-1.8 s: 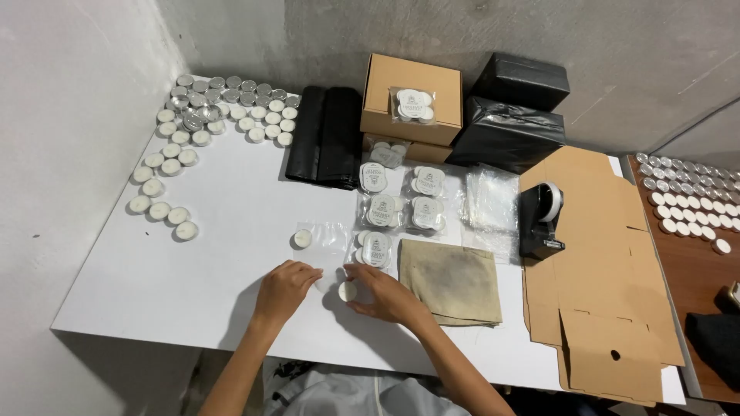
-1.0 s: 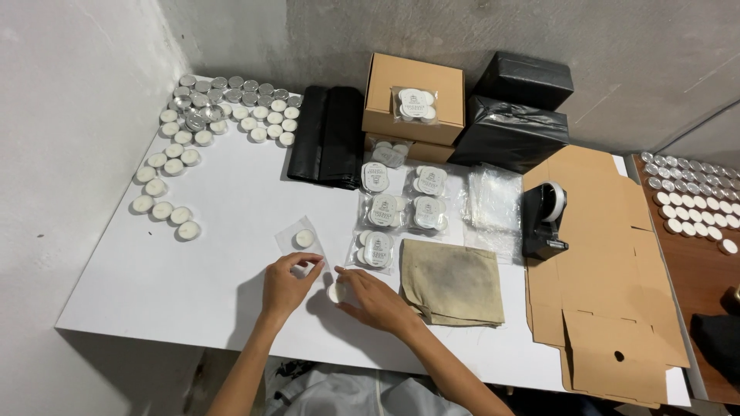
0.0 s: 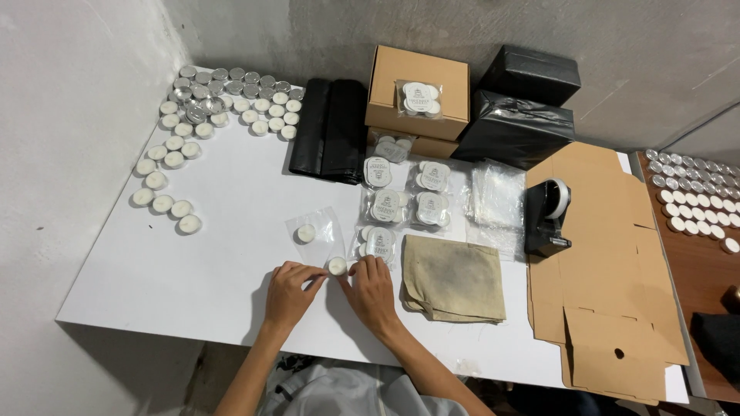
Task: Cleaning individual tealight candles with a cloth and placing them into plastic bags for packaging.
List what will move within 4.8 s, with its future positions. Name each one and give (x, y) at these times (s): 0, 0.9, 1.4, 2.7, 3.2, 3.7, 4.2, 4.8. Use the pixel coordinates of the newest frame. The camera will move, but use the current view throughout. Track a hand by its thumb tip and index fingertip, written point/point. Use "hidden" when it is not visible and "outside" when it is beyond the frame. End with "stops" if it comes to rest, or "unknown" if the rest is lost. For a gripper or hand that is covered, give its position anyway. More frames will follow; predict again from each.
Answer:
clear plastic bag: (318, 240) (317, 247) (320, 249) (330, 253) stops
white tealight candle: (338, 266) (335, 256) (335, 252) (338, 235) stops
white tealight candle: (305, 233) (305, 233) (305, 233) (307, 235) (410, 241) (448, 259) (482, 249) (471, 284)
left hand: (321, 278)/(324, 273) (315, 288)/(319, 285) (312, 292)/(317, 290) (309, 248)/(307, 229) (411, 253)/(411, 230) (438, 298)/(443, 241) (432, 304)/(441, 239) (432, 311)/(440, 239)
right hand: (342, 276)/(352, 273) (332, 285)/(335, 272) (329, 280)/(335, 267) (460, 266)/(474, 252) (482, 274)/(495, 261) (440, 269)/(450, 253) (474, 254)/(488, 245) (463, 290)/(476, 278)

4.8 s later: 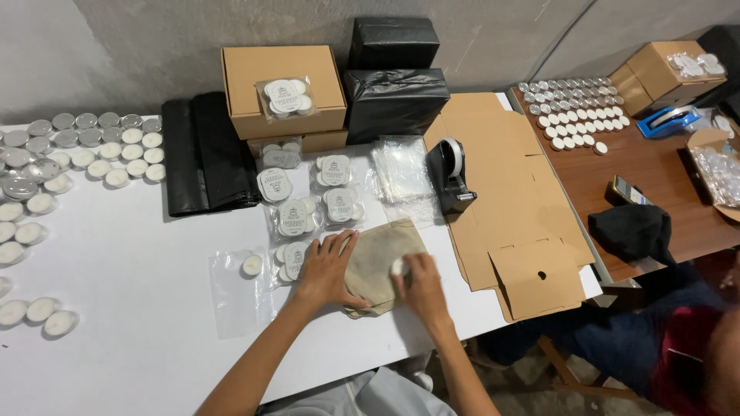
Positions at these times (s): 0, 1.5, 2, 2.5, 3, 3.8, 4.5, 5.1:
white tealight candle: (399, 267) (398, 231) (390, 261) (387, 255) (367, 258) (387, 252) stops
right hand: (394, 275)/(403, 258) (391, 237)/(402, 231) (386, 269)/(397, 258) (382, 263)/(393, 252) (362, 267)/(372, 253) (383, 259)/(393, 243) stops

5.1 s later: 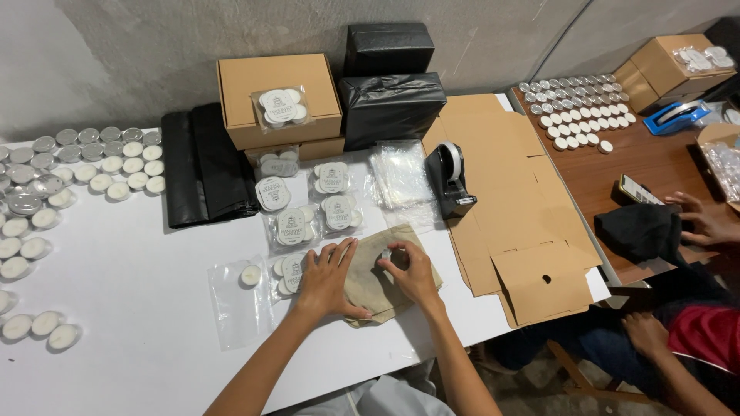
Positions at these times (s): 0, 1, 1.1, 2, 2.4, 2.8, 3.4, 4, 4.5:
clear plastic bag: (239, 304) (239, 304) (239, 304) (240, 304) (226, 300) (217, 300) (227, 301) (226, 300) (222, 306)
white tealight candle: (385, 255) (390, 249) (382, 258) (290, 325) (246, 333) (245, 321) (231, 290) (227, 295) (227, 287)
left hand: (371, 318)/(355, 243) (371, 317)/(354, 243) (372, 317)/(354, 244) (229, 341)/(224, 340) (224, 334)/(219, 334) (234, 335)/(231, 333) (231, 335)/(227, 334) (233, 342)/(234, 344) (233, 346)/(236, 347)
right hand: (379, 261)/(389, 247) (384, 258)/(397, 248) (377, 266)/(387, 252) (281, 344)/(279, 318) (239, 351)/(238, 331) (242, 340)/(245, 326) (239, 351)/(237, 320) (221, 325)/(227, 309) (219, 322)/(227, 306)

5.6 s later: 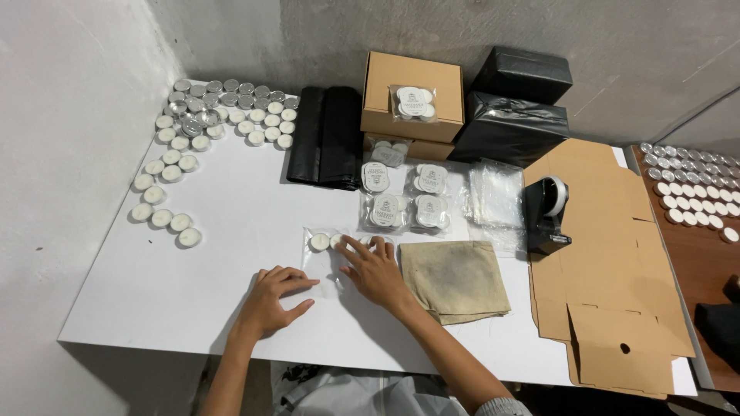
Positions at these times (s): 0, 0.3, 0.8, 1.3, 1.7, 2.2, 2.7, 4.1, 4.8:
white tealight candle: (188, 163) (188, 163) (188, 163) (211, 163) (217, 166) (400, 226) (454, 272) (471, 273) (448, 271)
left hand: (316, 301)/(316, 288) (244, 231)/(234, 213) (196, 176)/(198, 167) (216, 173)/(206, 178) (226, 171)/(212, 159) (407, 238)/(404, 217) (454, 306)/(455, 255) (446, 323)/(449, 245) (445, 321)/(436, 245)
right hand: (342, 268)/(338, 247) (361, 265)/(364, 238) (441, 270)/(450, 254) (448, 268)/(458, 253) (479, 273)/(497, 260) (485, 279)/(501, 266) (470, 282)/(482, 264) (458, 274)/(477, 275) (437, 273)/(451, 269)

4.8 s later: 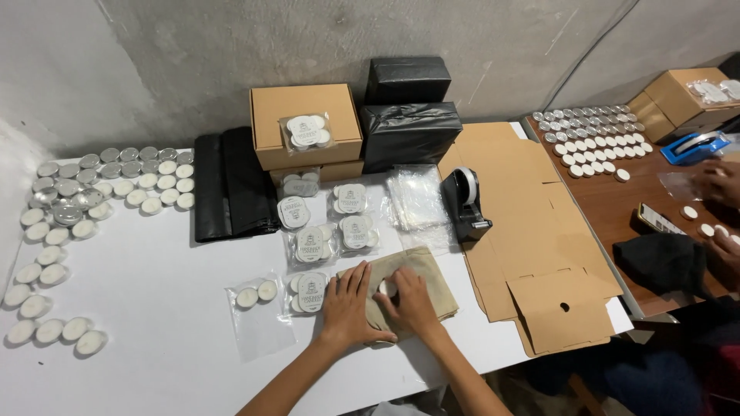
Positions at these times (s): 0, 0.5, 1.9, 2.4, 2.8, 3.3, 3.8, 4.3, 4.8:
clear plastic bag: (261, 318) (261, 318) (256, 319) (251, 312) (247, 307) (245, 314) stops
white tealight candle: (386, 288) (404, 279) (295, 346) (270, 344) (271, 324) (262, 307) stops
white tealight candle: (90, 342) (90, 342) (90, 342) (90, 342) (90, 342) (90, 342) (90, 342) (104, 346) (315, 289)
left hand: (397, 339)/(368, 265) (398, 339)/(368, 265) (251, 347)/(246, 352) (245, 348)/(236, 343) (259, 345)/(251, 343) (243, 353)/(229, 347) (194, 350)/(179, 336) (115, 348)/(96, 349) (319, 300)/(310, 274)
right hand: (375, 294)/(388, 285) (395, 278)/(406, 277) (284, 362)/(281, 339) (264, 356)/(262, 343) (269, 342)/(271, 331) (255, 359)/(254, 327) (274, 373)/(272, 345) (340, 318)/(346, 299) (415, 282)/(427, 260)

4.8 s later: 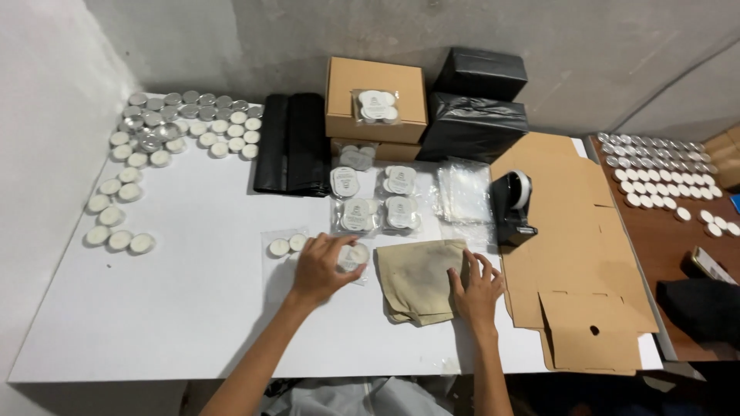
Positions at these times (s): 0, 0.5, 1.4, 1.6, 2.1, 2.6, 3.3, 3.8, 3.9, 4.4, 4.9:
white tealight candle: (357, 254) (420, 268) (428, 272) (428, 263) (442, 258) (436, 264) (435, 273) (435, 271) (432, 278) (441, 270) (440, 263)
left hand: (361, 265)/(357, 239) (412, 297)/(404, 255) (416, 299)/(403, 255) (417, 298)/(404, 255) (416, 297)/(404, 254) (415, 297)/(405, 254) (414, 298)/(404, 254) (415, 297)/(404, 255) (414, 298)/(403, 255) (414, 298)/(403, 254) (394, 291)/(396, 262)
right hand: (451, 271)/(466, 252) (409, 282)/(419, 258) (418, 280)/(428, 269) (416, 270)/(427, 259) (431, 265)/(441, 259) (423, 272)/(434, 266) (428, 276)/(432, 270) (425, 277)/(432, 264) (429, 274)/(433, 269) (430, 275)/(434, 262) (431, 269)/(441, 257)

